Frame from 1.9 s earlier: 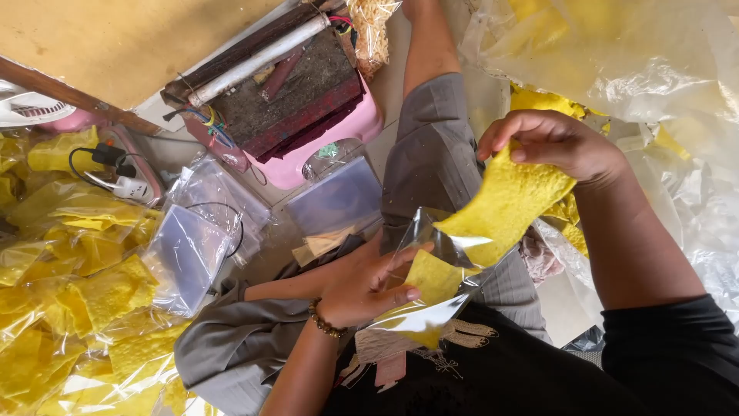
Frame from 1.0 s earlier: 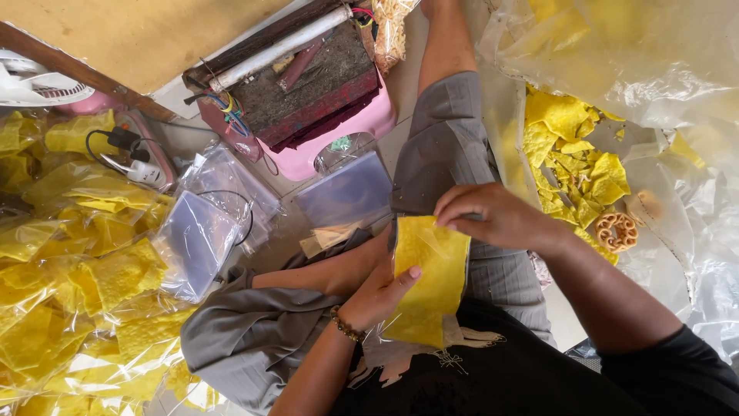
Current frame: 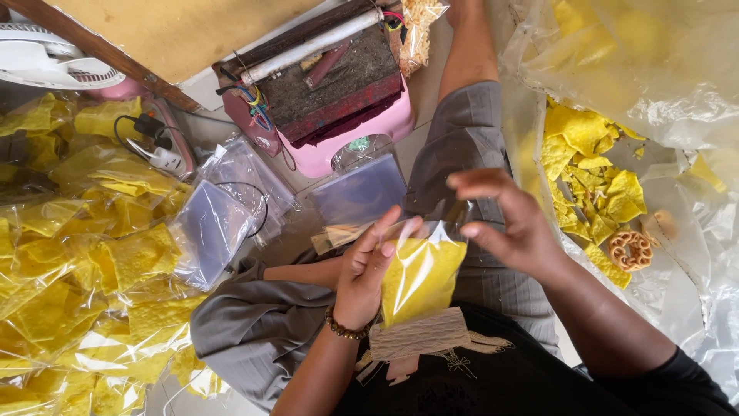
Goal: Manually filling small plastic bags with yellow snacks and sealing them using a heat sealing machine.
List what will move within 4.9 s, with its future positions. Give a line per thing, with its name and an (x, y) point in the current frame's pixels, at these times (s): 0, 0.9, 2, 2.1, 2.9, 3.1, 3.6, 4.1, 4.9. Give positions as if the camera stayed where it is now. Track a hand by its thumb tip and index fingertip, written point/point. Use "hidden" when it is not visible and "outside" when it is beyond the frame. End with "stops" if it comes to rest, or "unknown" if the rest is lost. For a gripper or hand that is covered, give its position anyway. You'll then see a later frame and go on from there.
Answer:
small clear plastic bag: (423, 266) (407, 242) (405, 237) (403, 235) (334, 101) (333, 97) (335, 96) (327, 126) (318, 331)
large flat yellow cracker: (423, 275) (409, 253) (404, 245) (400, 243) (335, 105) (334, 101) (336, 99) (328, 129) (311, 337)
left hand: (390, 243)/(394, 207) (371, 233)/(381, 200) (354, 231)/(354, 231) (350, 231)/(360, 223) (282, 81)/(286, 84) (281, 76)/(286, 79) (281, 80)/(283, 78) (281, 121)/(289, 127) outside/(262, 283)
right hand: (459, 228)/(458, 193) (456, 206)/(436, 205) (466, 209)/(464, 211) (458, 222)/(457, 218) (364, 40)/(367, 44) (361, 34)/(367, 42) (362, 33)/(363, 36) (363, 65)/(368, 55) (398, 320)/(355, 269)

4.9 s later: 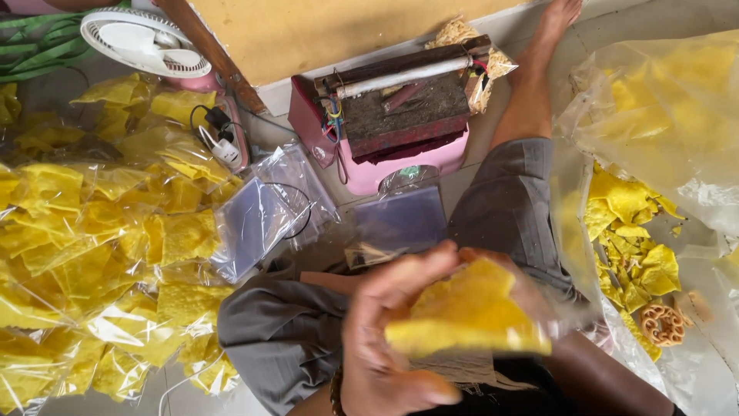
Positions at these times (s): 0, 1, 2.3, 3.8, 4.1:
small clear plastic bag: hidden hidden (343, 226) (416, 252) (449, 256)
large flat yellow cracker: hidden hidden (633, 236) (550, 228) (519, 248)
left hand: (445, 400)/(412, 262) (262, 191)/(272, 187) (342, 239)/(329, 210) (417, 241)/(420, 238) (452, 257)/(453, 234)
right hand: (490, 330)/(438, 279) (543, 247)/(558, 216) (656, 255)/(658, 256) (578, 269)/(566, 249) (515, 272)/(511, 263)

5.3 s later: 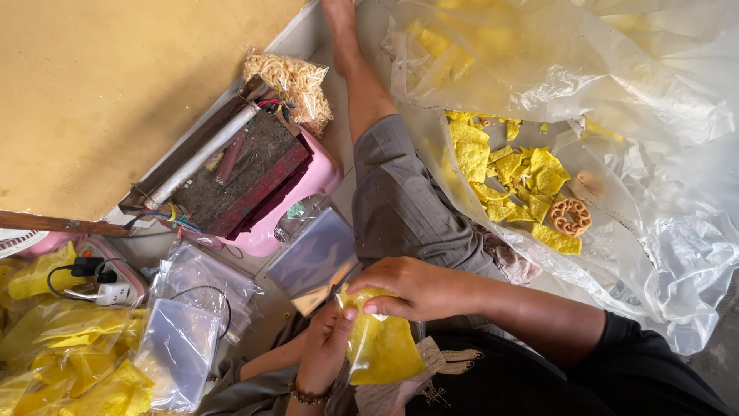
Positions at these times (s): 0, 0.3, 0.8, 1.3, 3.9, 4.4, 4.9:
small clear plastic bag: (379, 339) (387, 315) (393, 308) (396, 312) (380, 258) (357, 291) (363, 286)
large flat yellow cracker: (379, 341) (390, 329) (397, 325) (400, 323) (385, 273) (365, 306) (367, 296)
large translucent plastic sack of crackers: (560, 116) (560, 116) (560, 116) hidden hidden (561, 106) (539, 127)
left hand: (352, 307)/(346, 331) (350, 286)/(366, 266) (380, 317)/(393, 294) (403, 330)/(397, 290) (381, 281)/(382, 251) (365, 309)/(351, 272) (362, 297)/(349, 266)
right hand: (365, 310)/(346, 294) (370, 299)/(367, 304) (491, 80)/(491, 85) unknown

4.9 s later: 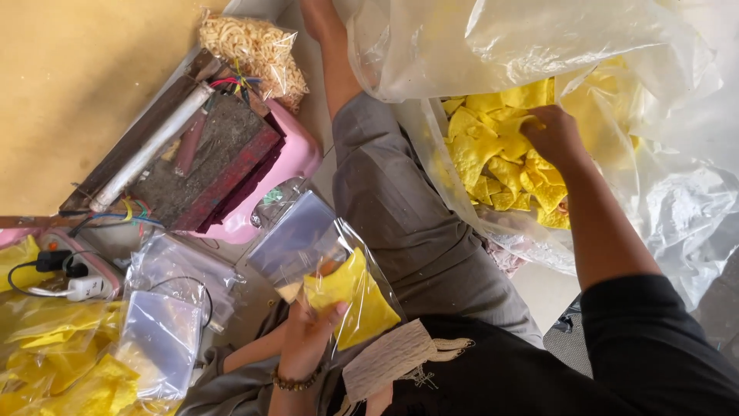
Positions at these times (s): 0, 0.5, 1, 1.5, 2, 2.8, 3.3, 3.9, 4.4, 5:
small clear plastic bag: (348, 289) (382, 291) (398, 301) (401, 305) (404, 299) (410, 316) (400, 332) (401, 323) (363, 307) (374, 334)
large flat yellow cracker: (352, 299) (380, 307) (396, 319) (400, 312) (401, 311) (415, 335) (406, 344) (405, 340) (372, 323) (387, 351)
curled yellow cracker: (516, 131) (443, 208) (400, 275) (409, 248) (435, 218) (410, 293) (392, 319) (392, 312) (380, 322) (363, 337)
left hand: (346, 304)/(333, 266) (380, 314)/(375, 252) (405, 332)/(382, 263) (398, 320)/(381, 265) (385, 311)/(383, 269) (406, 322)/(383, 264) (391, 314)/(364, 260) (376, 307)/(372, 265) (344, 318)/(340, 278) (358, 379)/(375, 300)
right hand: (523, 126)/(530, 119) (464, 197)/(433, 189) (414, 252)/(383, 259) (429, 225)/(403, 234) (453, 197)/(435, 201) (410, 276)/(397, 280) (371, 301)/(366, 307) (485, 144)/(488, 124) (504, 151)/(514, 122) (526, 162)/(517, 143)

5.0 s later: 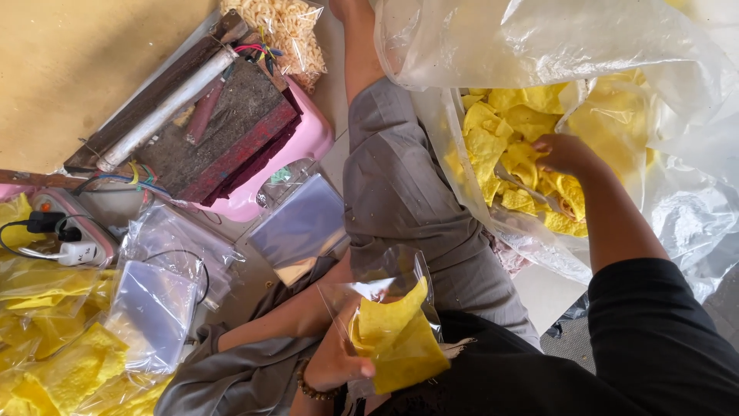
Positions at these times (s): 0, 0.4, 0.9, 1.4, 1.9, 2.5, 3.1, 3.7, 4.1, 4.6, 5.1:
small clear plastic bag: (387, 324) (359, 291) (321, 288) (313, 296) (316, 282) (299, 287) (326, 276) (333, 264) (345, 254) (363, 261) (362, 266)
large flat yellow cracker: (400, 342) (377, 310) (342, 305) (327, 307) (325, 292) (306, 299) (337, 288) (349, 276) (359, 267) (366, 279) (366, 285)
curled yellow cracker: (375, 326) (345, 306) (310, 299) hidden hidden hidden hidden hidden hidden (343, 289) (340, 292)
small yellow cracker piece: hidden hidden hidden hidden hidden hidden hidden hidden hidden (552, 150) (530, 165)
left hand: (371, 367)/(387, 289) (366, 327)/(342, 267) (320, 311)/(310, 276) (304, 317)/(293, 284) (298, 309)/(288, 266) (286, 316)/(263, 277) (308, 298)/(294, 254) (315, 281)/(308, 247) (335, 274)/(320, 237) (363, 302)/(331, 248) (361, 302)/(331, 250)
right hand: (540, 166)/(532, 146) (535, 141)/(532, 113) (523, 160)/(541, 158) (550, 159)/(542, 141) (512, 185)/(516, 154) (536, 153)/(534, 139) (549, 145)/(554, 143) (512, 171)/(519, 165) (483, 186)/(490, 157) (529, 157)/(533, 141) (544, 156)/(545, 152)

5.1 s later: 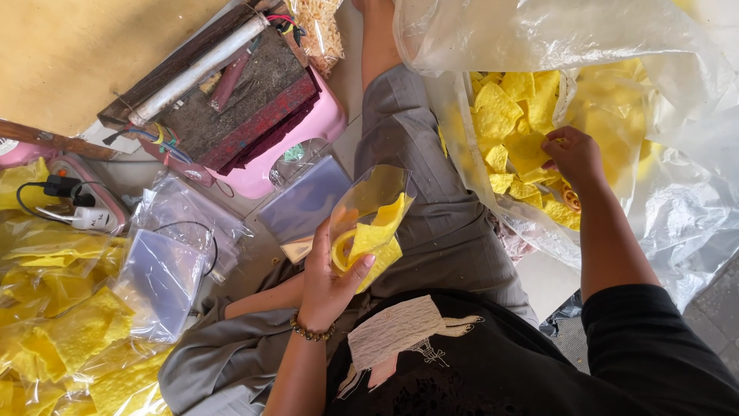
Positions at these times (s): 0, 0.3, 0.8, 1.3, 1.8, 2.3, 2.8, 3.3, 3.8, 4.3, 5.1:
small clear plastic bag: (372, 224) (367, 225) (375, 224) (363, 226) (379, 224) (386, 251) (377, 253) (356, 247) (347, 249) (287, 172) (244, 120)
large flat yellow cracker: (374, 242) (371, 241) (376, 239) (369, 241) (376, 234) (392, 270) (383, 276) (359, 267) (352, 266) (287, 172) (260, 132)
small yellow cracker piece: (531, 153) (551, 145) (547, 150) stops
small yellow cracker piece: hidden hidden hidden hidden (510, 129) (392, 232) (374, 248) (354, 248) (343, 242) (291, 184) (228, 112)
left hand: (369, 256)/(343, 209) (367, 254)/(336, 207) (378, 260)/(345, 208) (368, 255)/(333, 209) (380, 260)/(346, 209) (393, 261)/(377, 219) (365, 251)/(363, 219) (309, 238)/(324, 222) (287, 239)/(281, 225) (237, 187)/(240, 187) (175, 108)/(177, 110)
right hand: (545, 144)/(546, 141) (524, 166)/(526, 160) (505, 168)/(506, 160) (492, 195)/(492, 159) (501, 155)/(510, 128) (400, 223)/(386, 207) (406, 201)/(386, 185) (406, 204)/(409, 205) (402, 199)/(394, 199) (325, 134)/(318, 136) (242, 46)/(249, 47)

